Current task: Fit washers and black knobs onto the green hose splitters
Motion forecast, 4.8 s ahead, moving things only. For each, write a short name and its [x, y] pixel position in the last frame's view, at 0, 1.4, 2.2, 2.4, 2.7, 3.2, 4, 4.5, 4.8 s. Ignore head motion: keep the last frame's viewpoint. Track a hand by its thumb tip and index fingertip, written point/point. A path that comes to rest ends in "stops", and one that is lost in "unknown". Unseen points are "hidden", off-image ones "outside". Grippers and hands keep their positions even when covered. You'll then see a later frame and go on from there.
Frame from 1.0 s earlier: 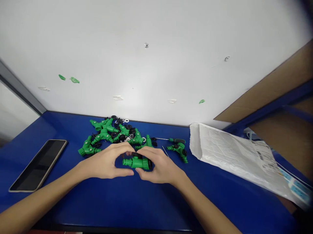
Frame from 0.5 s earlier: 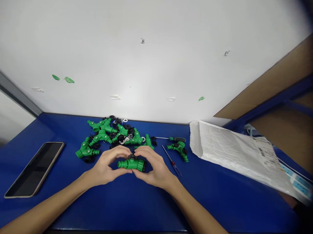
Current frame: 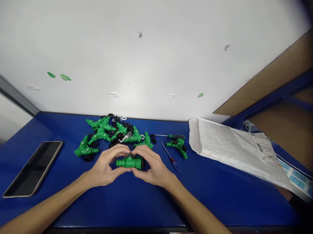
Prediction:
green hose splitter with black collar: [130, 162] [128, 168] [125, 166] [126, 167] [125, 167] [126, 166] [127, 165] [127, 168] [125, 169]
left hand: [130, 169]/[132, 153] [131, 152]/[136, 160] [126, 155]/[132, 159] [128, 154]/[132, 161] [127, 153]/[132, 160] [127, 161]/[131, 162] [126, 150]/[135, 153] [130, 153]/[134, 162] [130, 153]/[134, 163]
right hand: [133, 167]/[130, 155] [129, 161]/[127, 158] [130, 163]/[128, 162] [130, 164]/[128, 162] [130, 165]/[128, 163] [131, 161]/[133, 168] [126, 162]/[126, 155] [131, 164]/[127, 164] [130, 170]/[129, 163]

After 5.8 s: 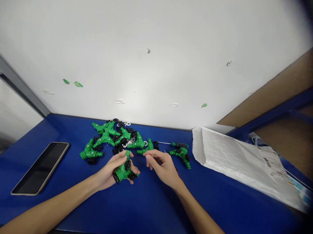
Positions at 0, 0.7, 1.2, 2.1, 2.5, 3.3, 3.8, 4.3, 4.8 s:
green hose splitter with black collar: [124, 171] [115, 187] [115, 185] [115, 175] [116, 175] [127, 175] [124, 179] [122, 182] [124, 180]
small black O-ring: hidden hidden hidden hidden hidden [132, 157] [129, 161] [128, 165] [130, 162]
left hand: [129, 157]/[133, 158] [119, 194]/[119, 184] [119, 192]/[119, 181] [124, 172]/[120, 172] [124, 174]/[120, 172] [136, 180]/[132, 176] [132, 184]/[132, 183] [131, 187]/[130, 182] [134, 177]/[129, 162]
right hand: [145, 155]/[142, 157] [112, 146]/[111, 147] [129, 134]/[128, 136] [130, 128]/[127, 128] [128, 129]/[126, 130] [134, 159]/[131, 159] [131, 166]/[126, 161] [132, 168]/[124, 165] [131, 165]/[127, 163]

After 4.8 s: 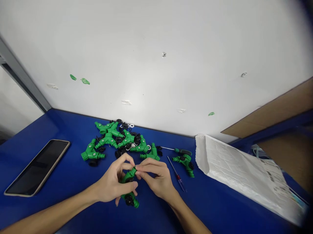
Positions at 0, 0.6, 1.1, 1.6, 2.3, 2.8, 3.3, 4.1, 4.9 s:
green hose splitter with black collar: [128, 188] [130, 182] [130, 186] [126, 181] [125, 171] [124, 167] [125, 169] [122, 170] [124, 173]
small black O-ring: [135, 168] [135, 166] [138, 167] [134, 162] hidden hidden hidden hidden hidden
small black O-ring: hidden hidden hidden hidden [142, 158] [140, 163] [139, 166] [136, 167] [135, 169]
left hand: [139, 185]/[134, 168] [136, 175]/[130, 165] [136, 174]/[136, 167] [135, 167]/[132, 162] [127, 154]/[131, 149] [131, 157]/[122, 154] [132, 158]/[123, 156] [129, 156]/[120, 156] [130, 158]/[122, 160]
right hand: [137, 171]/[134, 169] [137, 167]/[136, 167] [146, 146]/[143, 149] [127, 126]/[128, 125] [141, 162]/[142, 163] [142, 165]/[141, 164] [141, 165]/[137, 164] [137, 168]/[134, 168] [135, 170]/[134, 166]

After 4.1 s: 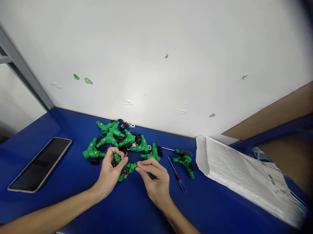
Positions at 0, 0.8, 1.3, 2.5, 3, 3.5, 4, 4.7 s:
green hose splitter with black collar: [123, 168] [125, 172] [154, 161] [141, 165] [140, 162] [143, 166] [146, 167] [145, 174]
left hand: [130, 155]/[121, 155] [131, 157]/[123, 159] [131, 161]/[129, 151] [139, 172]/[139, 184] [135, 161]/[140, 179] [136, 160]/[137, 184] [138, 166]/[137, 185] [139, 178]/[139, 175]
right hand: [138, 167]/[135, 167] [136, 169]/[135, 165] [161, 160]/[159, 159] [152, 159]/[150, 160] [150, 160]/[150, 164] [150, 160]/[150, 164] [153, 156]/[150, 163] [151, 163]/[149, 171]

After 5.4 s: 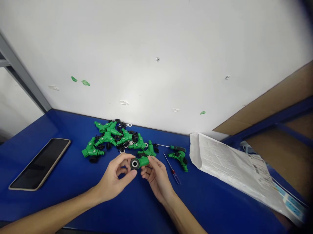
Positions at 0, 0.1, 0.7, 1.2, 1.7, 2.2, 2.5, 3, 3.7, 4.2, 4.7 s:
green hose splitter with black collar: [140, 162] [140, 161] [138, 164] [138, 161] [140, 160] [190, 145] [186, 145] stops
green hose splitter with black knobs: [179, 158] [179, 158] [179, 158] [179, 158] [179, 158] [179, 158] [179, 158] [184, 154] [187, 151] [185, 154] [157, 157]
left hand: [136, 169]/[136, 160] [136, 172]/[136, 158] [132, 170]/[135, 160] [130, 167]/[135, 158] [130, 165]/[134, 157] [129, 166]/[133, 158] [129, 166]/[135, 163] [130, 166]/[134, 165] [130, 167]/[133, 165] [130, 167]/[133, 166] [146, 165]/[147, 155]
right hand: [147, 156]/[146, 162] [148, 157]/[146, 162] [146, 160]/[145, 163] [146, 166]/[146, 168] [151, 167]/[151, 167] [196, 145]/[196, 147] [192, 149]/[189, 149] [185, 153]/[183, 153] [190, 154]/[193, 148] [188, 154]/[192, 147] [159, 152]/[159, 153]

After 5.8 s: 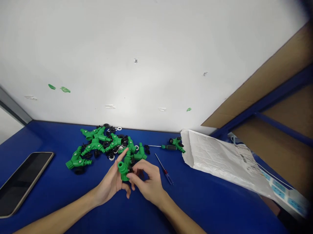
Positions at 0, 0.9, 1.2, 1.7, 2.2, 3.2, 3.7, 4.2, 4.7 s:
green hose splitter with black knobs: [126, 168] [120, 176] [118, 174] [114, 167] [123, 169] [128, 197] [129, 195] stops
white washer: [112, 158] [112, 158] [112, 158] [112, 158] [112, 158] [112, 158] [111, 157] [113, 159] [120, 156]
left hand: [119, 159]/[129, 150] [114, 158]/[127, 170] [115, 159]/[123, 165] [113, 158]/[121, 167] [116, 159]/[135, 171] [130, 212]/[123, 200] [130, 210]/[123, 198] [130, 205]/[123, 196] [131, 203]/[123, 195]
right hand: [128, 173]/[133, 176] [139, 157]/[138, 152] [140, 158]/[137, 153] [142, 155]/[140, 151] [126, 171]/[127, 159] [116, 159]/[116, 161] [115, 158]/[115, 160] [116, 160]/[115, 161] [121, 156]/[119, 154]

